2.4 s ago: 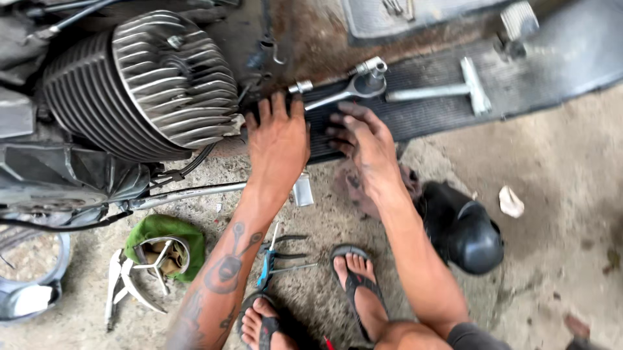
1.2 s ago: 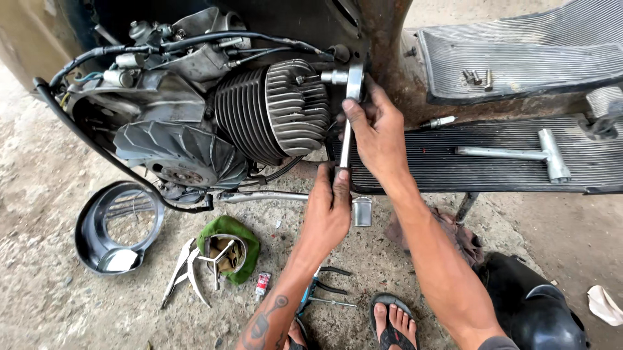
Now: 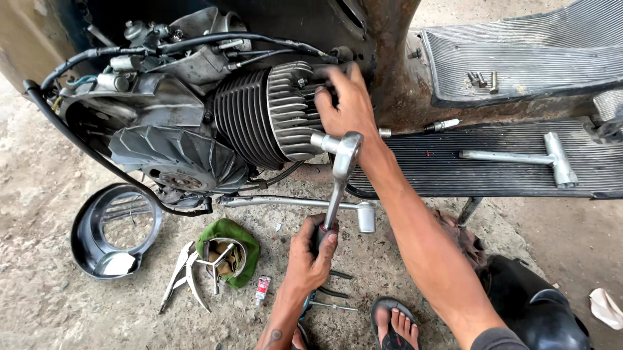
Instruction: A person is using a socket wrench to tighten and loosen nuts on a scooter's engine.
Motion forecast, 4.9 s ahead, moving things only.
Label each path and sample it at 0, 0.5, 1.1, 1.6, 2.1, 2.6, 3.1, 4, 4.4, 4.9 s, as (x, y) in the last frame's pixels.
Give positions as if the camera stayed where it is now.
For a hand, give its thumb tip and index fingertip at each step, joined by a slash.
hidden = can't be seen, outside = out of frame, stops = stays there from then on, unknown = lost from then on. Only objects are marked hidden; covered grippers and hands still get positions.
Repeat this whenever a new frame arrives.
ratchet wrench with black and red grip: (333, 206) (329, 201) (330, 195) (329, 189) (331, 188) (331, 187) (333, 182) (341, 154) (325, 147) (336, 154)
short chrome socket: (324, 143) (318, 134) (317, 129) (314, 120) (314, 120) (315, 120) (317, 112) (320, 81) stops
left hand: (335, 234)/(334, 227) (332, 229)/(330, 222) (332, 228)/(330, 222) (331, 222)/(329, 213) (331, 223)/(331, 215) (333, 221)/(333, 214) (335, 217)/(336, 208) (351, 200)/(334, 165) (347, 219)/(319, 183) (361, 222)/(329, 190)
right hand: (324, 92)/(315, 76) (323, 94)/(313, 76) (322, 97)/(311, 78) (322, 95)/(309, 81) (323, 91)/(313, 72) (305, 112)/(307, 72) (329, 96)/(315, 85) (339, 98)/(340, 72) (334, 88)/(336, 82) (334, 92)/(338, 75)

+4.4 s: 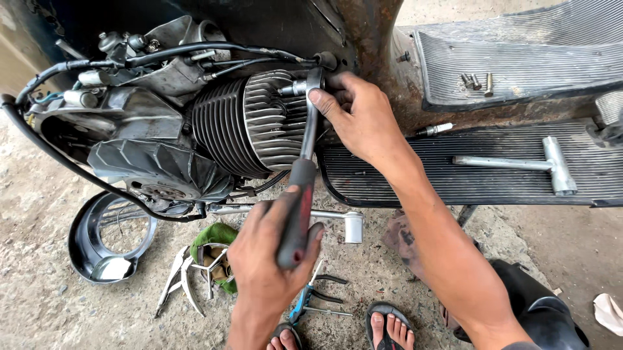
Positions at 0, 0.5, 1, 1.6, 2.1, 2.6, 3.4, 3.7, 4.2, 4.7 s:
ratchet wrench with black and red grip: (306, 156) (318, 162) (282, 44) (271, 91) (333, 159) (332, 159) (325, 162) (289, 34) (322, 166) (318, 125)
left hand: (329, 230)/(299, 193) (346, 231)/(311, 199) unknown
right hand: (314, 94)/(318, 87) (314, 99)/(319, 79) (315, 77)/(324, 92) (317, 99)/(325, 58) (334, 115)/(325, 68) (332, 121)/(326, 76) (311, 179)/(312, 156) (225, 78)/(269, 59) (297, 184)/(287, 173) (278, 149)/(265, 122)

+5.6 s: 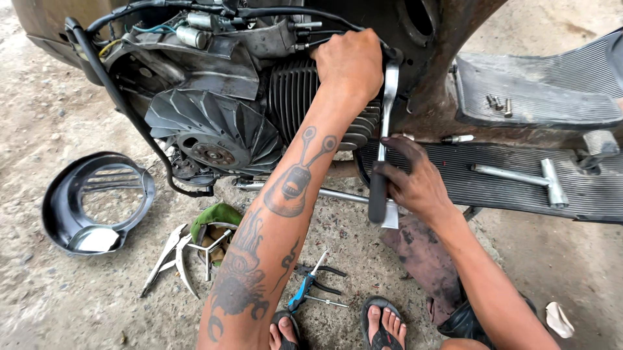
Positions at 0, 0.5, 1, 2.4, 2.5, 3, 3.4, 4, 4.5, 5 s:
ratchet wrench with black and red grip: (384, 141) (411, 91) (426, 49) (399, 50) (424, 24) (400, 144) (399, 139) (396, 136) (445, 167) (448, 212)
short chrome socket: hidden hidden hidden hidden hidden (386, 72) (396, 76) (410, 83) (424, 89) (433, 174)
left hand: (354, 71)/(366, 59) (360, 71)/(361, 59) (362, 69)/(363, 58) (373, 80)/(363, 54) (372, 78)/(365, 55) (372, 73)/(381, 60) (374, 71)/(380, 60) (372, 75)/(380, 60) (399, 71)/(401, 68) (440, 178)/(441, 160)
right hand: (389, 176)/(379, 165) (401, 99)/(412, 73) (411, 70)/(422, 43) unknown

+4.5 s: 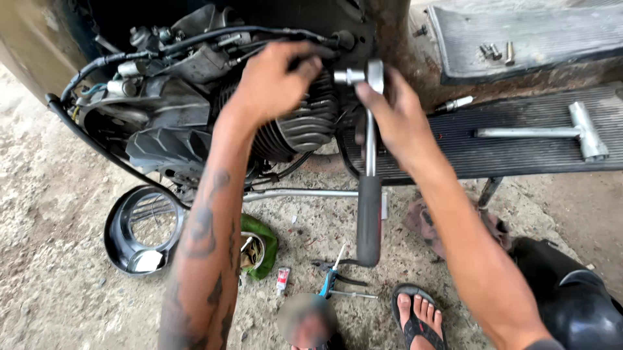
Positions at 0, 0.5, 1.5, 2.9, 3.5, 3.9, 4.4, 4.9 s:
ratchet wrench with black and red grip: (371, 160) (391, 206) (458, 167) (460, 157) (460, 157) (460, 157) (460, 157) (452, 169)
short chrome socket: (348, 77) (371, 167) (344, 152) (315, 67) (316, 67) (316, 67) (360, 103) (371, 142)
left hand: (318, 65)/(327, 58) (368, 174)/(370, 153) (337, 161)/(334, 146) (269, 80)/(277, 70) (272, 81)/(279, 73) (272, 81)/(281, 72) (352, 115)/(350, 81) (378, 152)/(377, 129)
right hand: (359, 87)/(365, 73) (417, 159)/(373, 151) (394, 126)/(393, 117) (318, 53)/(331, 58) (320, 72)/(326, 66) (319, 65)/(334, 66) (362, 108)/(362, 100) (414, 151)/(427, 145)

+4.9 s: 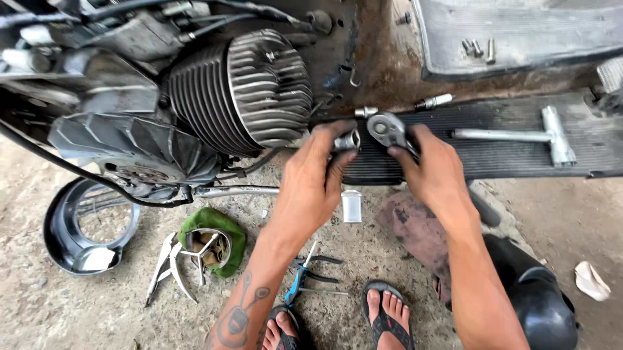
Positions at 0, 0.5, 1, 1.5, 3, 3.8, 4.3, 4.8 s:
ratchet wrench with black and red grip: (430, 170) (398, 205) (388, 219) (366, 215) (255, 22) (317, 93) (310, 89) outside
short chrome socket: (347, 141) (364, 160) (348, 168) (330, 176) hidden (293, 11) (290, 16) (299, 13)
left hand: (354, 152)/(354, 126) (361, 172)/(373, 140) (357, 181)/(353, 187) (318, 136)/(323, 160) outside (355, 139)/(346, 116) (333, 145)/(307, 94) outside
right hand: (392, 149)/(406, 142) (413, 160)/(389, 184) (385, 192)/(374, 208) (364, 197)/(349, 161) (325, 45)/(325, 56) (331, 45)/(322, 1) (329, 36)/(320, 8) (309, 42)/(322, 12)

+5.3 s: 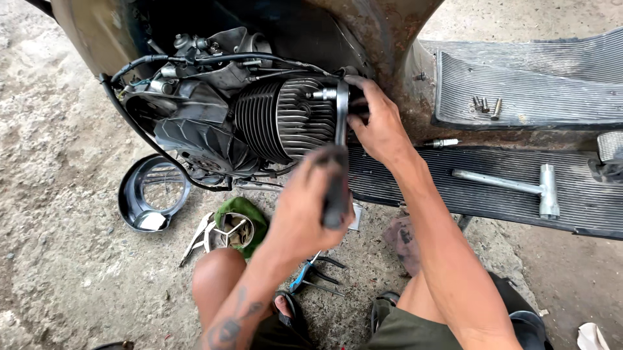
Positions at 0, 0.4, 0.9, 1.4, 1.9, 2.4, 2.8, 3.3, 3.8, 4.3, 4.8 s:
ratchet wrench with black and red grip: (340, 148) (329, 160) (305, 140) (311, 56) (316, 65) (304, 74) (314, 126) (318, 146) (320, 48) (334, 159) (324, 154)
short chrome socket: (327, 94) (320, 93) (309, 98) (321, 102) (325, 102) (318, 103) (316, 102) (319, 102) (327, 99) (322, 97) (320, 96)
left hand: (347, 195)/(343, 166) (329, 212)/(330, 197) (294, 170)/(274, 143) (304, 23)/(287, 6) (310, 30)/(294, 14) (309, 82)/(308, 62) (320, 166)/(318, 142) (322, 179)/(310, 153) outside/(299, 27) (340, 209)/(343, 198) (316, 208)/(313, 183)
right hand: (351, 115)/(346, 76) (347, 111)/(335, 81) (332, 118)/(333, 81) (331, 104)/(342, 82) (335, 108)/(346, 87) (332, 107)/(340, 103) (331, 115)/(340, 86) (334, 118)/(342, 85) (334, 97)/(349, 80) (346, 117)/(344, 78) (343, 118)/(344, 86)

